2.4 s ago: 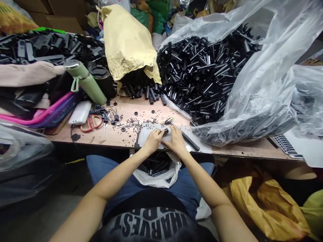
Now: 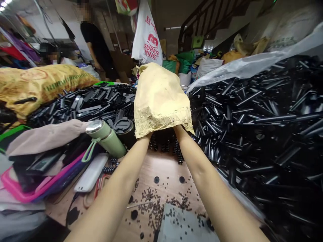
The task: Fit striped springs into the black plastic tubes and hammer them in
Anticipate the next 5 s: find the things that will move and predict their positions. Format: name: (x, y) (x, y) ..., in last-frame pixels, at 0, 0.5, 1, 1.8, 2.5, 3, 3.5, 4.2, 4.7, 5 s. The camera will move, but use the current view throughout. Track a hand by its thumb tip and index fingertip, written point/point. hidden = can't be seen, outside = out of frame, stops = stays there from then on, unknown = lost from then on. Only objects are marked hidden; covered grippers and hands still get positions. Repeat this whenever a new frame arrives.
bunch of striped springs: (165, 143) (166, 165) (158, 197) (161, 195) stops
black plastic tube: hidden hidden hidden hidden (221, 199) outside outside outside outside outside
left hand: (158, 122)/(150, 112) (158, 151)/(155, 145) (145, 225)/(149, 204) (154, 199)/(151, 192) outside/(168, 218) outside outside/(183, 241) outside/(185, 232) outside outside

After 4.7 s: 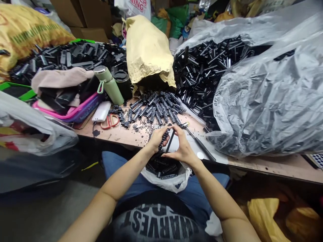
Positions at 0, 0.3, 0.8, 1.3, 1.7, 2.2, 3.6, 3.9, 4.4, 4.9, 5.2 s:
striped spring: (164, 140) (163, 139) (167, 140) (168, 144) (172, 142) hidden hidden hidden hidden hidden hidden
striped spring: hidden hidden hidden hidden hidden hidden (158, 125) (164, 126) (165, 128) (165, 138) (166, 139)
black plastic tube: hidden hidden hidden hidden hidden hidden hidden (189, 112) (171, 131) (169, 138) (169, 138)
left hand: (168, 125)/(173, 128) (168, 126)/(172, 129) (172, 127)/(174, 129) (174, 128)/(175, 134) (174, 144)/(176, 134) (167, 140)/(173, 137) (162, 126)/(160, 125) (170, 126)/(169, 126) (172, 128)/(169, 129) (168, 123)/(171, 126) (170, 125)/(172, 130)
right hand: (162, 155)/(174, 125) (164, 156)/(174, 127) (163, 155)/(173, 126) (165, 153)/(172, 128) (168, 149)/(175, 132) (199, 147)/(196, 149) (192, 112)/(193, 113) (188, 108)/(188, 109) (169, 140)/(171, 118) (165, 152)/(170, 123) (164, 153)/(171, 125)

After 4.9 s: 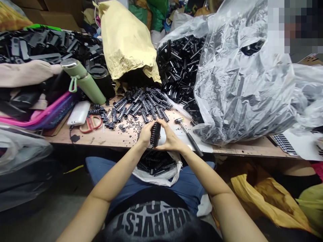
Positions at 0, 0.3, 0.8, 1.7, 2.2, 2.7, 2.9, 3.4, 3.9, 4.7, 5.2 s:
small hammer with black handle: (189, 136) (189, 136) (189, 136) (165, 142) (184, 132) (190, 134) stops
striped spring: hidden hidden hidden hidden hidden (147, 124) (149, 122) (152, 124) (148, 122) (149, 125) (155, 127)
left hand: (155, 120)/(159, 122) (158, 121)/(160, 126) (163, 133)/(163, 127) (167, 144)/(166, 132) (151, 123)/(149, 119) (149, 125)/(147, 123) (153, 121)/(153, 122) (155, 119)/(155, 122) (153, 120)/(152, 124) (157, 124)/(154, 126) (164, 130)/(159, 132)
right hand: (154, 148)/(158, 119) (154, 150)/(159, 121) (156, 145)/(161, 125) (167, 145)/(166, 147) (184, 131)/(186, 133) (184, 107)/(185, 108) (183, 111)/(181, 111) (182, 103)/(183, 104) (179, 103)/(177, 103) (162, 132)/(160, 130) (159, 143)/(166, 119)

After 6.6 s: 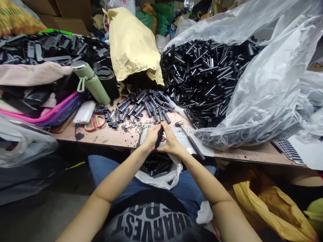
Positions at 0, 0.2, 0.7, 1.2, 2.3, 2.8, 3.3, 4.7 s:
small hammer with black handle: (190, 140) (190, 140) (188, 134) (180, 145) (186, 128) (193, 139) stops
striped spring: hidden hidden hidden hidden hidden (153, 118) (152, 121) (149, 137)
black plastic tube: hidden hidden hidden hidden hidden hidden (160, 122) (152, 133)
left hand: (163, 124)/(165, 127) (167, 133)/(169, 128) (161, 138)/(165, 134) (162, 140)/(166, 135) (149, 114)/(150, 116) (156, 119)/(156, 117) (162, 121)/(157, 122) (152, 120)/(155, 124)
right hand: (157, 148)/(161, 123) (161, 142)/(165, 124) (188, 136)/(190, 137) (179, 147)/(179, 151) (186, 121)/(186, 122) (188, 104)/(186, 106) (160, 123)/(162, 115) (150, 146)/(152, 119)

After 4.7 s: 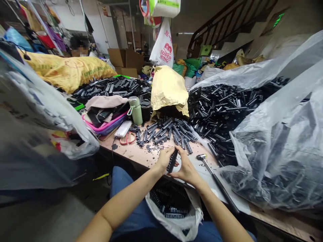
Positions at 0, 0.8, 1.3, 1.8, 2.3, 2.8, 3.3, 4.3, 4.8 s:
small hammer with black handle: (218, 182) (218, 182) (218, 182) (218, 182) (218, 182) (218, 182) (208, 167) (202, 169) (191, 173)
striped spring: (171, 162) (167, 162) (159, 158) (164, 157) (175, 159) hidden hidden hidden hidden
black plastic tube: (174, 159) (169, 159) (161, 155) (165, 157) (177, 160) (183, 159) (183, 165) (181, 164) (178, 164)
left hand: (176, 147)/(177, 151) (170, 149)/(173, 154) (163, 144)/(168, 147) (152, 168)/(160, 161) (139, 191)/(143, 194) (179, 162)/(179, 159) (179, 167)/(184, 161) (176, 168)/(182, 164) (188, 179)/(187, 164)
right hand: (170, 172)/(176, 146) (164, 173)/(170, 148) (159, 163)/(163, 144) (167, 163)/(175, 149) (168, 163)/(180, 150) (177, 164)/(183, 155) (203, 167)/(209, 164) (199, 169)/(198, 175) (190, 171)/(188, 179)

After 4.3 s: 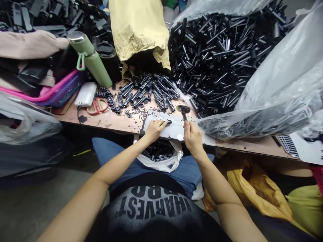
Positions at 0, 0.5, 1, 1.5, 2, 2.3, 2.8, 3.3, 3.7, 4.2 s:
small hammer with black handle: (186, 123) (175, 128) (165, 128) (165, 132) (172, 123) (191, 116) stops
black plastic tube: (166, 122) (163, 122) (161, 122) (160, 124) (161, 123) (176, 134) (170, 143) hidden hidden hidden
left hand: (161, 126)/(167, 121) (173, 133)/(172, 121) (176, 131)/(175, 120) (172, 131)/(173, 120) (175, 127)/(175, 120) (175, 133)/(177, 131) (169, 147)/(173, 142) (161, 112)/(159, 101) (160, 107)/(159, 104) (170, 111)/(165, 113)
right hand: (184, 123)/(182, 129) (175, 127)/(173, 134) (168, 130)/(164, 128) (165, 133)/(168, 135) (170, 125)/(169, 121) (189, 117)/(191, 121) (175, 84)/(176, 84) (169, 104)/(170, 105) (189, 107)/(189, 107) (174, 109)/(171, 114)

